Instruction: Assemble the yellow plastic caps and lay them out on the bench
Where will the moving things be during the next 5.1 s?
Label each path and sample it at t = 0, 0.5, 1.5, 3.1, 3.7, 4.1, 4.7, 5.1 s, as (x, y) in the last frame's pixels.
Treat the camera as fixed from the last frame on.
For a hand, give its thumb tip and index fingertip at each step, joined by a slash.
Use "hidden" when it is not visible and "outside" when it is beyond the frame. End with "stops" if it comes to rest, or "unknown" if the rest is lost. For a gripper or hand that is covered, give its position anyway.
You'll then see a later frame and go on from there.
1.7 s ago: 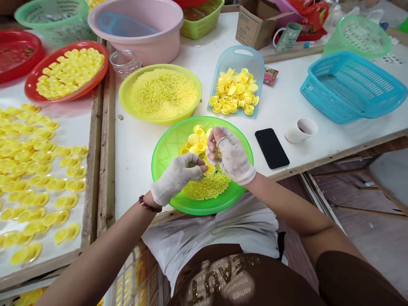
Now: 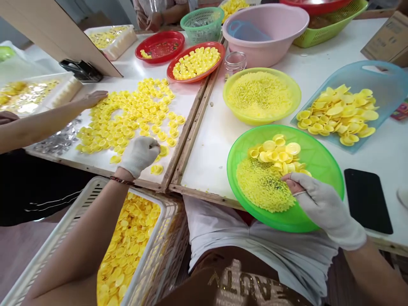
yellow plastic cap: hidden hidden (289, 180) (275, 169) hidden hidden hidden hidden
left hand: (161, 148)/(162, 151) (217, 144)/(218, 143) (293, 178)/(280, 178) (269, 162)/(266, 164) (103, 146)/(93, 157) (165, 128)/(166, 128) (260, 159)/(259, 159) (294, 178)/(279, 177)
right hand: (288, 185)/(282, 182) (263, 195)/(265, 190) (336, 147)/(315, 158) (298, 171)/(296, 179) (277, 183)/(276, 187) (257, 194)/(266, 196) (304, 147)/(302, 160) (340, 138)/(318, 156)

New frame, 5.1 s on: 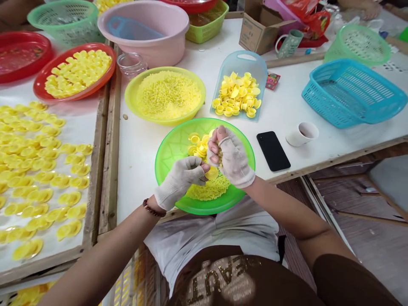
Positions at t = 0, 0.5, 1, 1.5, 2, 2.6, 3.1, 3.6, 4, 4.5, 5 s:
yellow plastic cap: (211, 173) (210, 168) (205, 166) (197, 168) (192, 170) (15, 253) hidden hidden hidden hidden hidden
left hand: (213, 168)/(205, 171) (210, 166)/(205, 166) (205, 165)/(201, 170) (195, 168)/(193, 167) (189, 168)/(187, 170) (10, 249)/(14, 252) (81, 198)/(86, 195) (189, 152)/(192, 153) (196, 171)/(195, 160) (212, 175)/(208, 170) (211, 172)/(209, 163)
right hand: (219, 123)/(218, 142) (227, 122)/(224, 141) (208, 154)/(201, 163) (212, 149)/(212, 159) (204, 163)/(202, 163) (213, 191)/(216, 193) (205, 188)/(207, 182) (197, 169)/(204, 172) (213, 138)/(216, 147) (210, 121)/(211, 139) (222, 125)/(224, 142)

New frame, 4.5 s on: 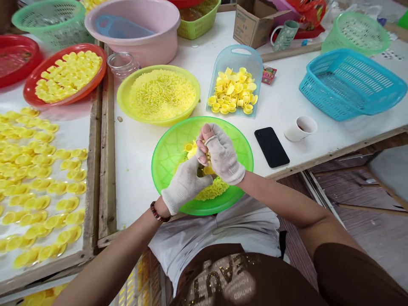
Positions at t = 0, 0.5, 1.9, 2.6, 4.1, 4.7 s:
right hand: (203, 120)/(205, 139) (216, 124)/(219, 141) (204, 163)/(211, 170) (197, 170)/(203, 175) (189, 154)/(194, 160) (202, 140)/(204, 146)

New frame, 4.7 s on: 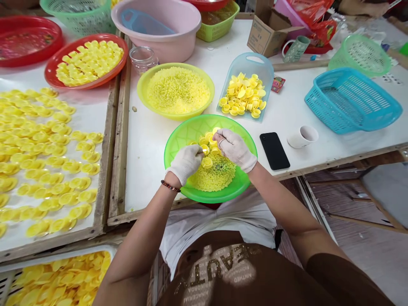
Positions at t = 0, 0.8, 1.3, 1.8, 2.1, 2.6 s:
yellow plastic cap: (207, 162) (203, 157) (194, 139) (147, 150) (100, 161) outside
left hand: (201, 155)/(203, 157) (198, 152)/(197, 157) (190, 137)/(191, 138) unknown
right hand: (215, 135)/(215, 141) (206, 142)/(207, 145) (204, 141)/(201, 141) (202, 169)/(201, 164) (205, 171)/(203, 169) (204, 172)/(205, 169)

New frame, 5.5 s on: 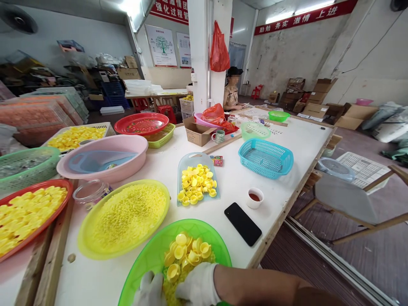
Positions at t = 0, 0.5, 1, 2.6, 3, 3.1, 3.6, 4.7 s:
yellow plastic cap: hidden hidden hidden (158, 300) outside outside outside outside
right hand: outside outside/(175, 298) outside (178, 284)/(189, 288) outside/(194, 304) (193, 305)/(194, 300) outside (170, 241)/(176, 256)

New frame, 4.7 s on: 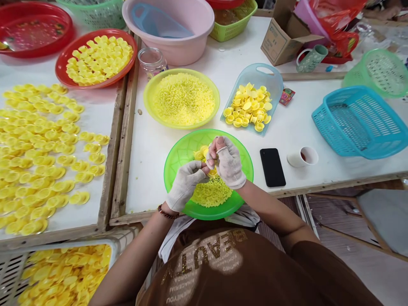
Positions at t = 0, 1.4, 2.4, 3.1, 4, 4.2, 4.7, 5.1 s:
yellow plastic cap: (212, 172) (199, 170) hidden hidden hidden hidden hidden hidden
yellow plastic cap: hidden hidden hidden (203, 163) (212, 170) (211, 170) (209, 170) (207, 170)
left hand: (212, 168)/(209, 170) (193, 166)/(193, 164) (140, 161)/(140, 158) (203, 161)/(205, 157) (211, 172)/(213, 164) (209, 172)/(212, 163) (204, 173)/(208, 166) (204, 170)/(208, 164)
right hand: (219, 135)/(216, 151) (215, 157)/(210, 163) (204, 195)/(208, 194) (223, 138)/(223, 149) (220, 137)/(218, 149) (221, 135)/(219, 148) (212, 156)/(207, 163) (209, 159)/(206, 165)

